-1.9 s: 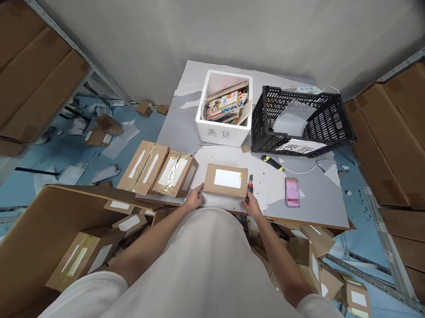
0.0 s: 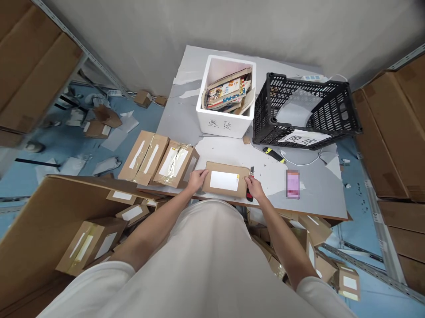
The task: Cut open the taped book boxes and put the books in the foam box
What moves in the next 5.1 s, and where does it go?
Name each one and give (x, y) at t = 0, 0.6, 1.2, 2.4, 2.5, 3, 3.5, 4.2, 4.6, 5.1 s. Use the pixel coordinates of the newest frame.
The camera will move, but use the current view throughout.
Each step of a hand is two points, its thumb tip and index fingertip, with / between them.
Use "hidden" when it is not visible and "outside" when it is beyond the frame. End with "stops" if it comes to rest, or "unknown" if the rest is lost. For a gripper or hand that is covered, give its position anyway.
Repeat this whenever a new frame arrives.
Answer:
small cardboard box: (226, 180) (226, 177) (229, 174) (229, 170) stops
red and black utility knife: (250, 188) (250, 188) (250, 188) (259, 165) (237, 163) (217, 166) (219, 166) (268, 177) (266, 181) (263, 180)
left hand: (208, 170)/(208, 173) (205, 189)/(203, 178) (209, 170)/(208, 174) (218, 184)/(224, 176) (216, 181)/(224, 176) (216, 180)/(223, 175) (216, 180)/(223, 176) (215, 179)/(223, 176) (225, 183)/(225, 162) (224, 184)/(225, 157)
right hand: (246, 177)/(243, 179) (247, 193)/(249, 183) (248, 175)/(246, 181) (258, 174)/(261, 159) (245, 175)/(239, 161) (232, 171)/(216, 165) (232, 172)/(217, 165) (286, 187)/(266, 177) (265, 187)/(266, 176) (261, 184)/(260, 174)

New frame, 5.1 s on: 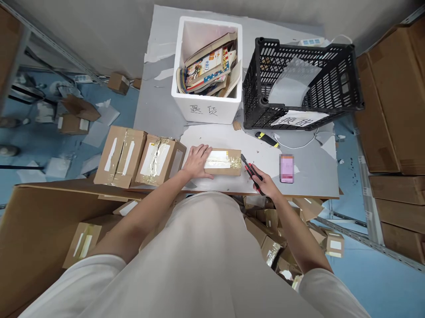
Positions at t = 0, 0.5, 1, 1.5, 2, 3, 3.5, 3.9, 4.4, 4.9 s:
red and black utility knife: (252, 173) (258, 184) (235, 161) (240, 174) (247, 170) (250, 177) (249, 176) (254, 175) (261, 186) (246, 169)
left hand: (213, 177)/(212, 149) (215, 171)/(211, 145) (210, 175)/(206, 161) (212, 156)/(207, 141) (204, 155)/(196, 152) (214, 175)/(209, 149) (214, 176)/(209, 150) (215, 176)/(209, 151) (215, 177)/(209, 150) (196, 170)/(194, 161)
right hand: (252, 175)/(252, 164) (259, 188)/(257, 177) (233, 161)/(233, 159) (238, 176)/(239, 175) (248, 169)/(249, 168) (248, 176)/(251, 164) (248, 175)/(248, 163) (251, 177)/(247, 165) (261, 189)/(258, 177) (242, 171)/(243, 170)

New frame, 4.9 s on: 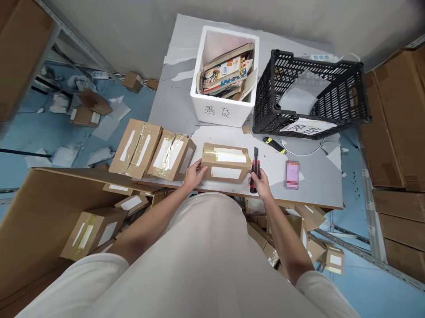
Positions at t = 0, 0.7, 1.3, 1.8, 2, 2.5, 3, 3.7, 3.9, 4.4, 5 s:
red and black utility knife: (255, 170) (251, 182) (255, 163) (230, 158) (224, 157) (229, 161) (269, 169) (260, 177) (262, 175) (263, 178) (257, 189)
left hand: (206, 168)/(204, 160) (203, 184)/(204, 174) (211, 165)/(206, 159) (218, 171)/(222, 168) (219, 171)/(223, 169) (219, 171)/(222, 170) (219, 170)/(222, 168) (223, 174)/(224, 147) stops
right hand: (251, 172)/(252, 171) (250, 183)/(249, 181) (252, 164)/(254, 164) (235, 165)/(229, 153) (229, 164)/(218, 155) (237, 163)/(223, 158) (277, 176)/(267, 165) (260, 178)/(261, 166) (261, 176)/(260, 165) (260, 181)/(259, 170) (255, 193)/(257, 180)

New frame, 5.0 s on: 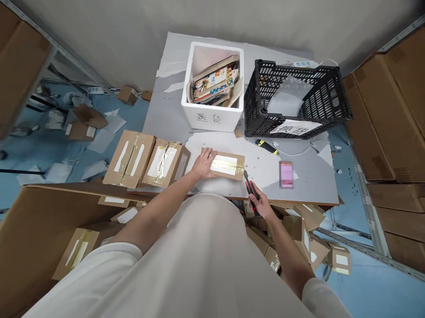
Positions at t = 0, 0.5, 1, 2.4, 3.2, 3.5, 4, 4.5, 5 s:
red and black utility knife: (252, 191) (252, 192) (228, 169) (253, 171) (249, 171) (250, 178) (263, 182) (243, 180) (243, 180)
left hand: (219, 177)/(218, 153) (222, 175)/(210, 150) (208, 179)/(209, 168) (216, 181)/(214, 152) (216, 179)/(214, 152) (216, 179)/(214, 152) (217, 179)/(215, 156) (210, 186)/(215, 172) (210, 190)/(214, 175)
right hand: (250, 195)/(251, 182) (250, 190)/(252, 181) (233, 167)/(231, 164) (250, 178)/(253, 168) (249, 183)/(247, 172) (250, 186)/(248, 175) (261, 185)/(268, 175) (247, 173)/(255, 162) (228, 147)/(229, 146)

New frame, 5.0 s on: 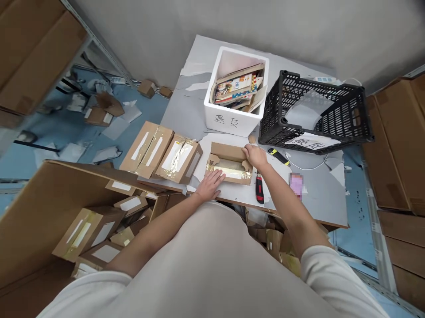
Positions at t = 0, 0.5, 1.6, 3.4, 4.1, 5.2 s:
small cardboard box: (229, 164) (229, 165) (226, 174) hidden hidden (198, 152)
yellow book with blue spine: hidden hidden (227, 170) (240, 155) (228, 169) (253, 165)
white foam wrapping sheet: hidden hidden (227, 170) (240, 157) (223, 167) hidden
left hand: (220, 191)/(225, 177) (207, 178)/(216, 154) (219, 182)/(211, 157) unknown
right hand: (243, 151)/(243, 151) (238, 177)/(234, 166) (249, 177)/(250, 167) (267, 165)/(268, 165) (258, 174)/(250, 164) (261, 187)/(267, 187)

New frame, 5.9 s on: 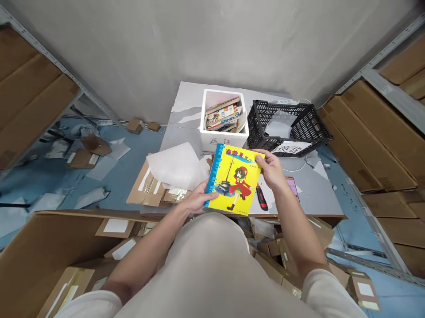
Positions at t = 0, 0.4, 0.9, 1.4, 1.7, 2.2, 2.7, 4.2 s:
small cardboard box: (210, 163) (210, 163) (210, 163) (210, 163) (210, 163) (210, 163) (210, 163) (231, 162)
yellow book with blue spine: (234, 179) (242, 175) (242, 165) (241, 168) (232, 181) (234, 170) (232, 167) (223, 109)
left hand: (219, 194)/(221, 182) (217, 184)/(220, 179) (216, 185)/(225, 177) (219, 188)/(220, 177) (232, 192)/(240, 192) (212, 193)/(211, 186) (208, 179)/(210, 176) unknown
right hand: (257, 155)/(253, 149) (272, 145)/(257, 144) (265, 142)/(263, 143) (267, 145)/(262, 145) (259, 155)/(249, 145) (256, 151)/(254, 152) (255, 144)/(252, 145) (247, 174)/(248, 168)

